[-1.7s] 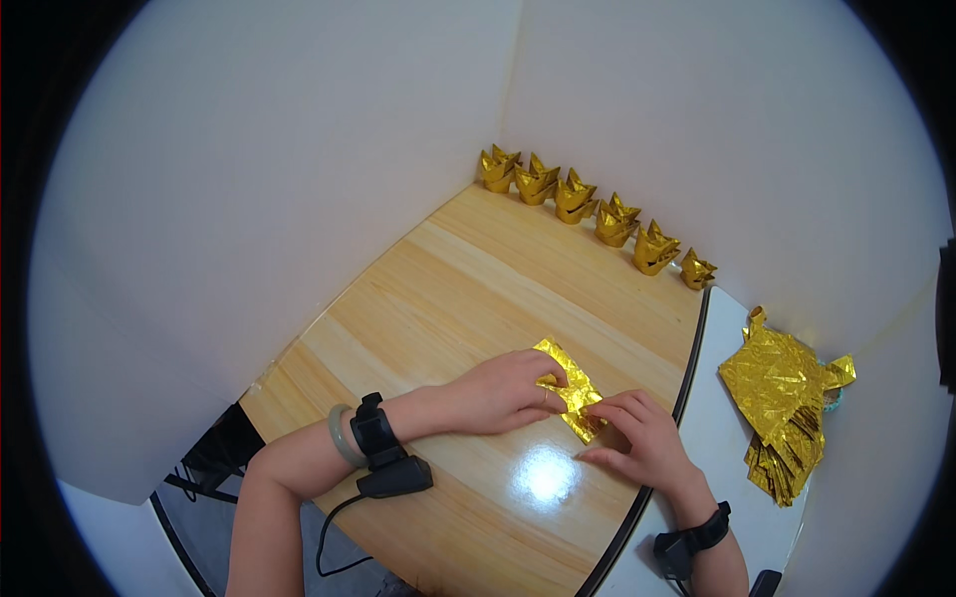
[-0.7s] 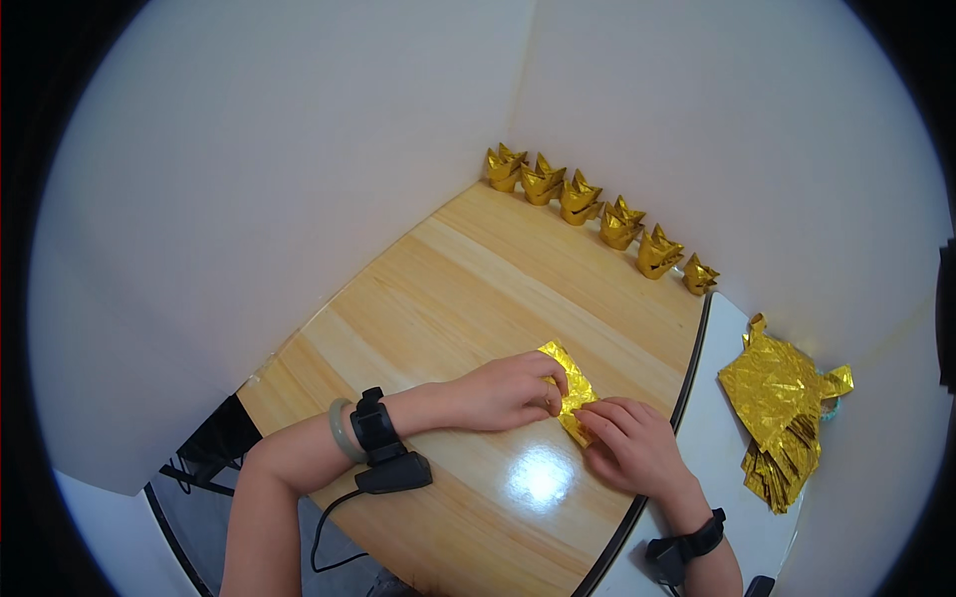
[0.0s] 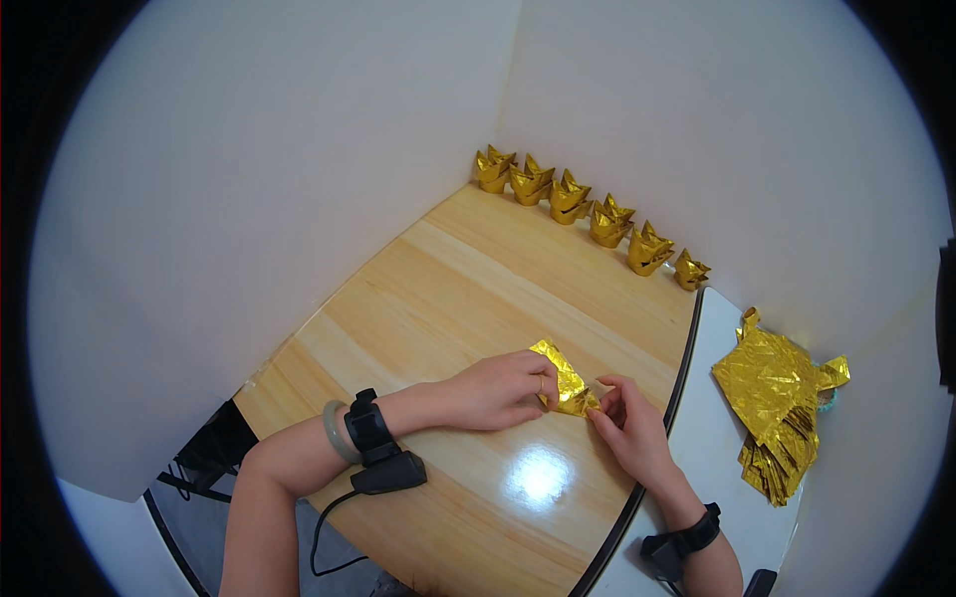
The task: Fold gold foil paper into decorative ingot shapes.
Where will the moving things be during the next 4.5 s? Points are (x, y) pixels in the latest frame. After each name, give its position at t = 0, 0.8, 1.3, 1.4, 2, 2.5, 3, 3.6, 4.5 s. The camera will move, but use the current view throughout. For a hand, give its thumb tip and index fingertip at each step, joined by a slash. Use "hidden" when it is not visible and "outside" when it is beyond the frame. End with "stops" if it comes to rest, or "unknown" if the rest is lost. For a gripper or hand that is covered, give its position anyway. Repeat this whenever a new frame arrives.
gold foil paper piece: (566, 381) (577, 398) (573, 402) (571, 409) (566, 409) (568, 412) (566, 399) (569, 399) (562, 410)
left hand: (536, 416)/(551, 409) (539, 411)/(559, 387) (529, 404)/(560, 391) (528, 405)/(557, 394) (530, 410)/(561, 396) (534, 415)/(560, 392) (535, 419)/(543, 404) (534, 417)/(541, 392) (549, 412)/(559, 396)
right hand: (593, 415)/(599, 388) (603, 430)/(596, 388) (619, 428)/(607, 393) (622, 432)/(602, 411) (609, 429)/(607, 418) (595, 419)/(605, 402) (614, 416)/(605, 409) (614, 411)/(611, 396) (588, 417)/(589, 395)

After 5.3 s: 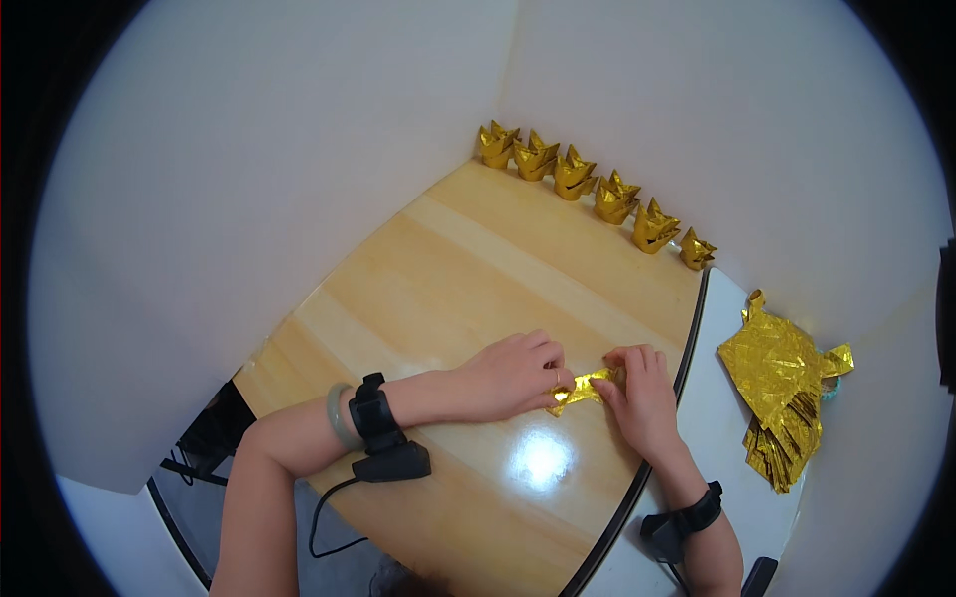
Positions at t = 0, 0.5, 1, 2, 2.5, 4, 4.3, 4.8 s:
gold foil paper piece: (583, 388) (572, 393) (570, 400) (573, 397) (571, 404) (572, 394) (579, 394) (599, 390)
left hand: (552, 406)/(563, 390) (544, 382)/(553, 380) (558, 399)/(559, 382) (567, 391)/(576, 384) (560, 395)/(568, 390) (560, 393)/(561, 389) (569, 387)/(567, 376) (567, 384)/(579, 373)
right hand: (599, 385)/(614, 360) (596, 425)/(601, 391) (604, 430)/(600, 395) (584, 403)/(591, 374) (581, 412)/(591, 399) (590, 412)/(593, 393) (588, 405)/(596, 375) (601, 403)/(608, 370)

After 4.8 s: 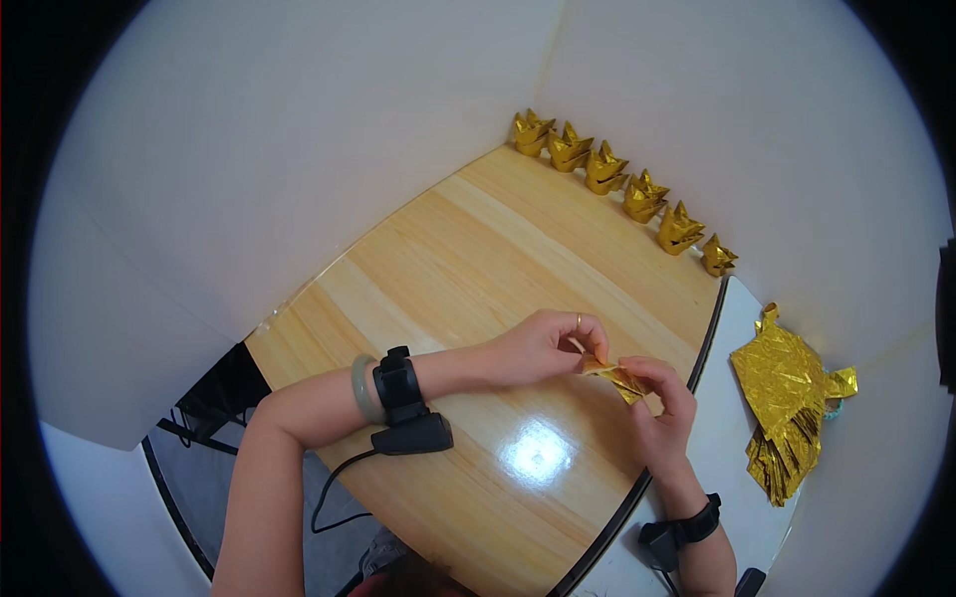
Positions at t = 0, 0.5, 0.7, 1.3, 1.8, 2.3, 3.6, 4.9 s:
gold foil paper piece: (615, 379) (587, 393) (594, 398) (597, 391) (590, 394) (579, 388) (584, 388) (599, 374)
left hand: (585, 370)/(598, 361) (558, 378)/(571, 382) (559, 389)/(570, 386) (561, 391)/(577, 379) (561, 395)/(578, 387) (562, 390)/(578, 377) (572, 391)/(578, 374) (593, 375)/(594, 362)
right hand: (616, 392)/(626, 360) (622, 409)/(609, 398) (626, 416)/(618, 398) (607, 401)/(634, 361) (607, 400)/(626, 357) (604, 402)/(604, 382) (603, 404)/(606, 394) (613, 381)/(603, 392)

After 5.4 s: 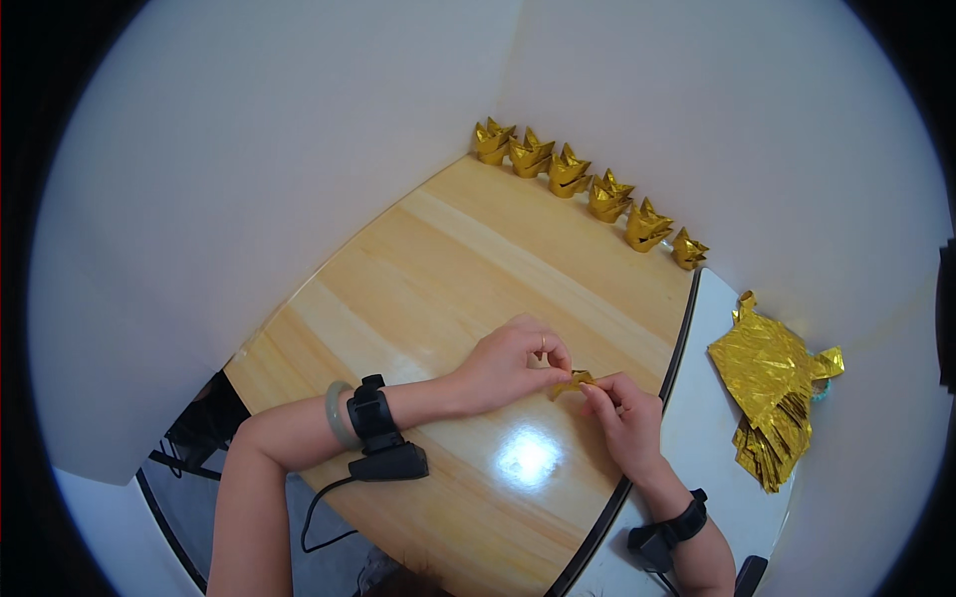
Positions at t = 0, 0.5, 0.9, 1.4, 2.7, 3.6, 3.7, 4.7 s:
gold foil paper piece: (575, 382) (584, 378) (583, 377) (584, 390) (585, 409) (578, 399) (578, 399) (577, 379)
left hand: (562, 379)/(559, 371) (564, 383)/(567, 373) (566, 366)/(571, 359) (570, 370)/(581, 361) (581, 381)/(579, 394) (569, 368)/(573, 383) (569, 367)/(574, 381) (576, 368)/(589, 354)
right hand: (589, 387)/(590, 391) (585, 387)/(591, 385) (599, 374)/(579, 364) (601, 379)/(587, 383) (595, 372)/(575, 389) (605, 381)/(581, 396) (603, 380)/(581, 397) (601, 371)/(594, 398)

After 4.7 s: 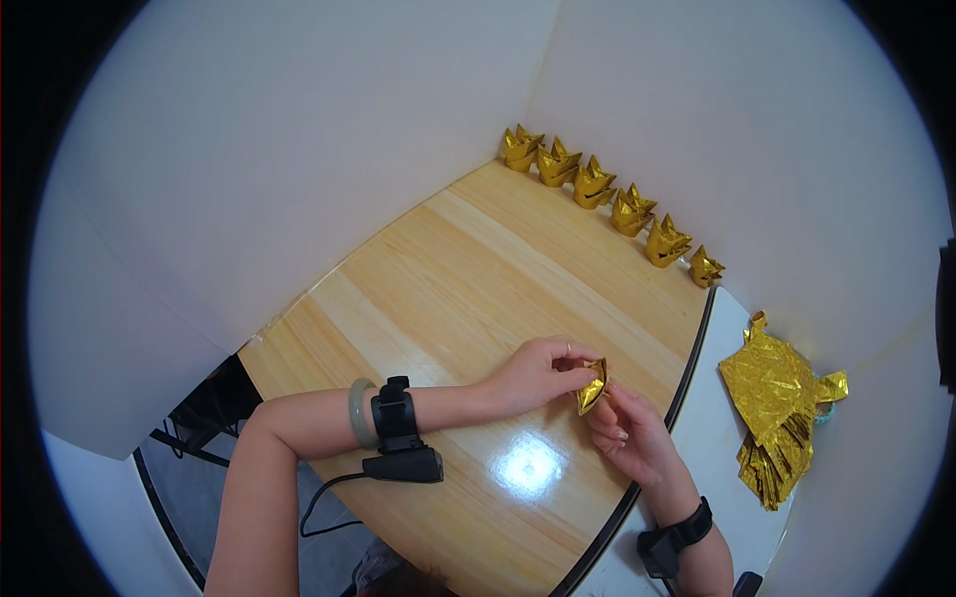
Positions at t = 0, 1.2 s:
right hand: (615, 381)/(607, 406) (608, 389)/(611, 363)

